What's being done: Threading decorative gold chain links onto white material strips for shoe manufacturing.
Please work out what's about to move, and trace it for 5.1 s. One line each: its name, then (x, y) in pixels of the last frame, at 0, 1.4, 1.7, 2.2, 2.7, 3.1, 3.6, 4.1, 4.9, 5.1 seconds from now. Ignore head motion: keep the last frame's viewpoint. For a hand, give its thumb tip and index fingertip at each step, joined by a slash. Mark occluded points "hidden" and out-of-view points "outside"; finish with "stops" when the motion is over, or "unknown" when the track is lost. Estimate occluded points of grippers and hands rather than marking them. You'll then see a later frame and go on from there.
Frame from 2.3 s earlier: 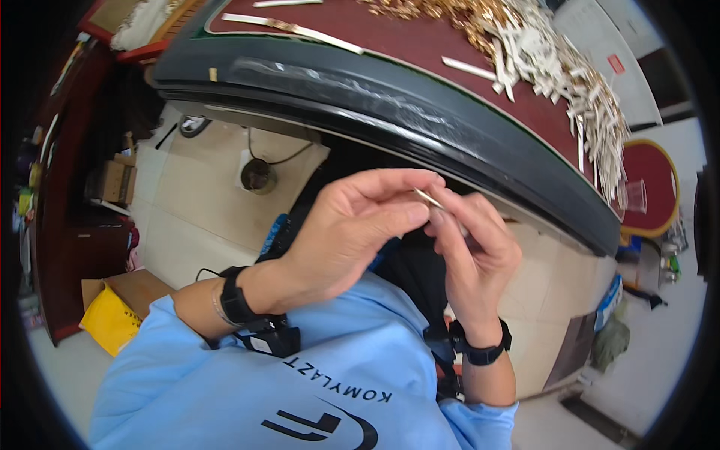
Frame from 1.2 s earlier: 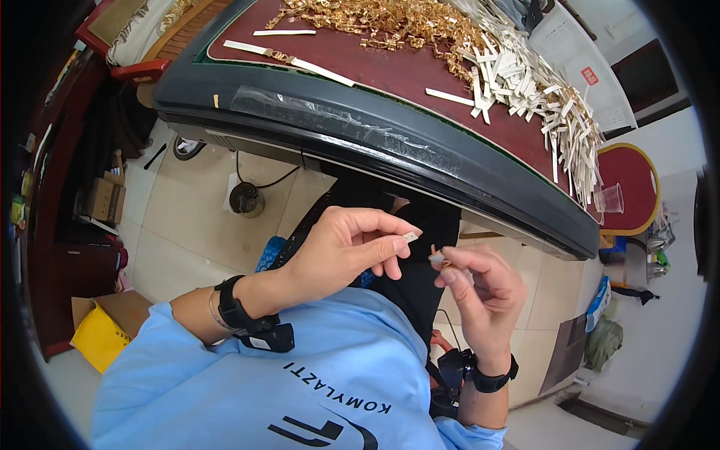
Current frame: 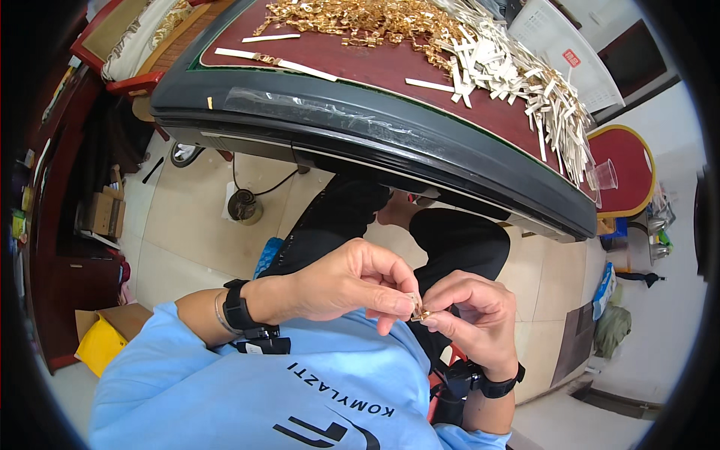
white strip: (412, 299) (310, 165) (301, 186) (277, 210) (280, 216) (283, 224) (269, 220) (248, 220) (243, 213) (248, 215)
gold chain link: (422, 313) (482, 317) (497, 330) (502, 341) (488, 333) (482, 320) (512, 286) (502, 268) (492, 274) (470, 284)
left hand: (408, 305)/(415, 307) (308, 170)/(318, 163) (301, 193)/(308, 188) (279, 214)/(284, 209) (279, 221)/(285, 217) (282, 230)/(287, 225) (269, 228)/(275, 221) (249, 225)/(253, 220) (243, 217)/(247, 210) (249, 219)/(253, 212)
right hand: (425, 319)/(432, 307) (483, 323)/(488, 318) (497, 337)/(502, 333) (502, 348)/(507, 342) (489, 340)/(493, 335) (482, 327)/(487, 322) (516, 290)/(517, 288) (506, 277)/(505, 274) (495, 283)/(496, 276) (473, 293)/(472, 285)

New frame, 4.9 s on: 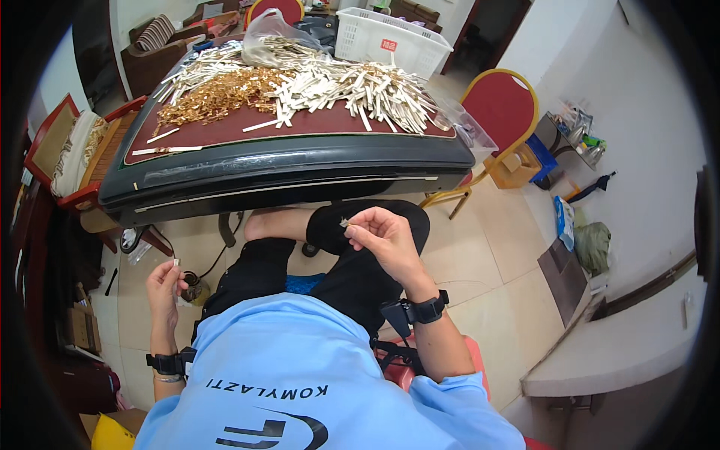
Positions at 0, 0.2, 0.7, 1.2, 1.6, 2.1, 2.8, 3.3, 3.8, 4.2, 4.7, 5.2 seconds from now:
white strip: (175, 263) (177, 260) (204, 244) (220, 250) (230, 269) (236, 275) (234, 272) (242, 264) (235, 281) (239, 275) stops
gold chain link: (345, 224) (322, 234) (278, 259) (246, 256) (255, 262) (267, 270) (258, 268) (258, 268) (253, 275) (257, 272) stops
left hand: (176, 265)/(178, 261) (178, 262)/(180, 259) (204, 249)/(209, 244) (218, 257)/(227, 245) (234, 270)/(245, 262) (246, 279)/(252, 271) (245, 274)/(249, 258) (235, 271)/(251, 264) (254, 287)/(257, 270) (252, 281)/(261, 268) (250, 271)/(256, 263) (247, 277)/(245, 269)
right hand: (351, 229)/(351, 224) (328, 239)/(327, 236) (280, 265)/(278, 257) (247, 263)/(242, 253) unknown

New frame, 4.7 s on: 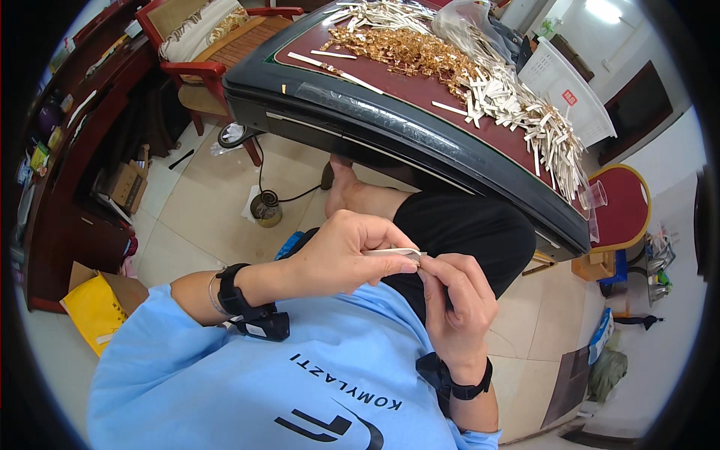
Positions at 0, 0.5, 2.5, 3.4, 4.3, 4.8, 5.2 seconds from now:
white strip: (391, 252) (401, 259) (415, 251) (387, 217) (336, 223) (338, 225) (345, 240)
gold chain link: (420, 262) (419, 265) (430, 258) (413, 223) (375, 202) (376, 207) (384, 230)
white strip: (450, 107) (450, 107) (450, 107) (450, 107) (438, 106) (442, 115) (464, 129)
left hand: (411, 265)/(416, 257) (408, 271)/(409, 261) (409, 256)/(410, 255) (399, 233)/(410, 219) (361, 199)/(367, 201) (362, 203)/(371, 210) (369, 226)/(369, 231)
right hand: (425, 270)/(430, 257) (427, 273)/(432, 263) (432, 267)/(434, 254) (412, 227)/(411, 226) (450, 127)/(449, 106) (455, 121)/(453, 121) (479, 138)/(479, 137)

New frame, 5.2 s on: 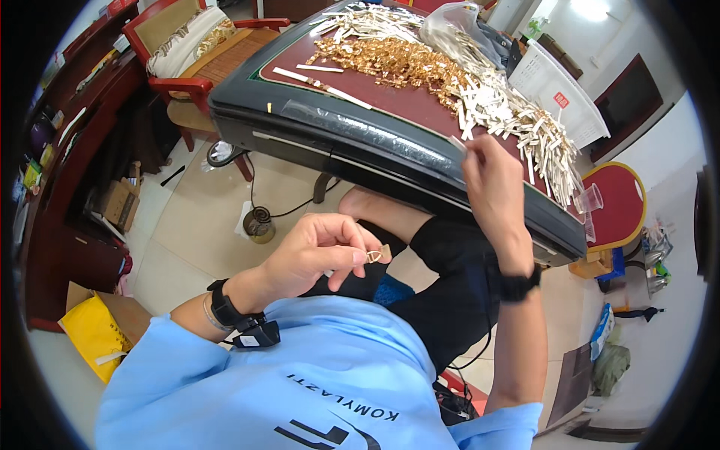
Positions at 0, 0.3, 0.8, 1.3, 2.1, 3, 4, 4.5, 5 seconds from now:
white strip: (338, 268) (361, 286) (401, 301) (404, 309) (409, 294) hidden hidden (448, 344) (440, 337)
gold chain link: (377, 255) (404, 286) (433, 297) (426, 304) (431, 317) (446, 319) (415, 309) (413, 309) (411, 299)
white strip: (458, 144) (437, 269) (456, 265) (459, 277) (396, 273) (381, 310) (402, 303) (382, 302) (388, 293)
left hand: (362, 253)/(362, 257) (385, 295)/(384, 291) (406, 304)/(418, 298) (419, 268)/(429, 267) (382, 240)/(380, 246) (390, 288)/(384, 289) (398, 306)/(401, 301) (393, 301)/(401, 294) (394, 291)/(400, 287)
right hand: (473, 153)/(473, 151) (447, 279)/(444, 266) (433, 300)/(428, 282) (424, 312)/(428, 303) (426, 330)/(433, 322) (439, 332)/(445, 326) (423, 319)/(430, 306) (421, 318)/(427, 307) (418, 306)/(425, 299)

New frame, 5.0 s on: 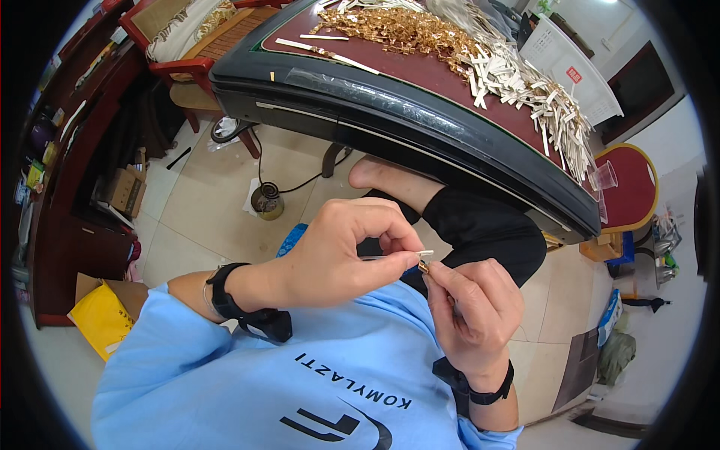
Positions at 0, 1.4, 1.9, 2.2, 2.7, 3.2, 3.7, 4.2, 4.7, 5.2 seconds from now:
white strip: (456, 309) (474, 285) hidden hidden hidden hidden hidden hidden hidden hidden
gold chain link: (424, 268) (446, 256) (450, 271) (445, 293) (457, 288) (451, 256) (458, 257) (462, 263) (462, 259) (454, 249)
white strip: (399, 256) (421, 241) (435, 265) (422, 281) (406, 237) (402, 210) (425, 197) (423, 203) (416, 225) (416, 193)
left hand: (406, 259)/(412, 255) (421, 256)/(419, 245) (412, 260)/(416, 257) (397, 274)/(399, 284) (414, 276)/(436, 253) (430, 252)/(442, 250) (442, 257)/(451, 251) (449, 262)/(455, 261) (435, 264)/(451, 254) (435, 249)/(444, 246)
right hand: (432, 276)/(440, 267) (441, 259)/(446, 242) (449, 278)/(459, 269) (438, 300)/(450, 294) (446, 296)/(460, 292) (444, 263)/(458, 248) (450, 262)/(460, 246) (457, 266)/(473, 247) (453, 259)/(474, 246) (458, 258)/(457, 240)

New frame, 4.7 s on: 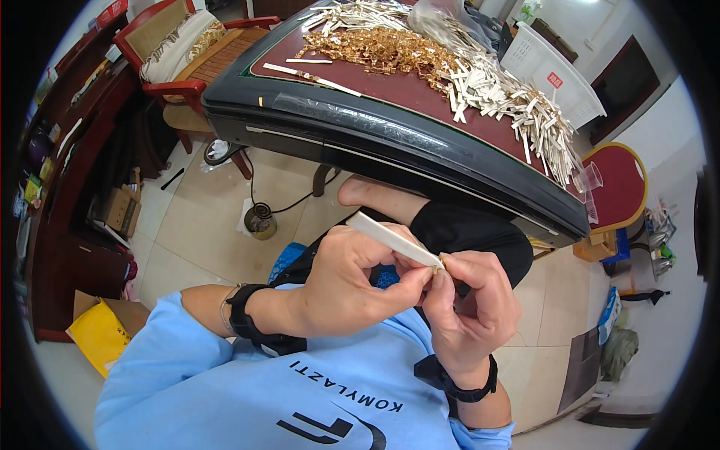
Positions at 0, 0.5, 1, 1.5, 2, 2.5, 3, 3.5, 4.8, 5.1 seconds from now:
gold chain link: (439, 269) (430, 260) (417, 265) (415, 252) (403, 249) (410, 247) (415, 244) (423, 185) hidden hidden
white strip: (394, 240) (392, 211) (372, 230) (357, 205) (350, 208) (353, 207) (338, 224) (373, 148) hidden hidden
left hand: (414, 275)/(428, 265) (412, 261)/(421, 258) (405, 275)/(413, 269) (391, 242)/(395, 241) (412, 266)/(417, 266) (417, 261)/(420, 265) (418, 259)/(421, 256) (431, 194)/(429, 199) (403, 106)/(408, 114) (420, 99)/(425, 104)
right hand: (430, 269)/(448, 256) (436, 269)/(433, 251) (425, 272)/(421, 267) (434, 273)/(421, 269) (432, 273)/(424, 273) (432, 271)/(430, 261) (437, 255)/(432, 250) (445, 200)/(440, 209) (464, 104)/(463, 103) (460, 95)/(459, 96)

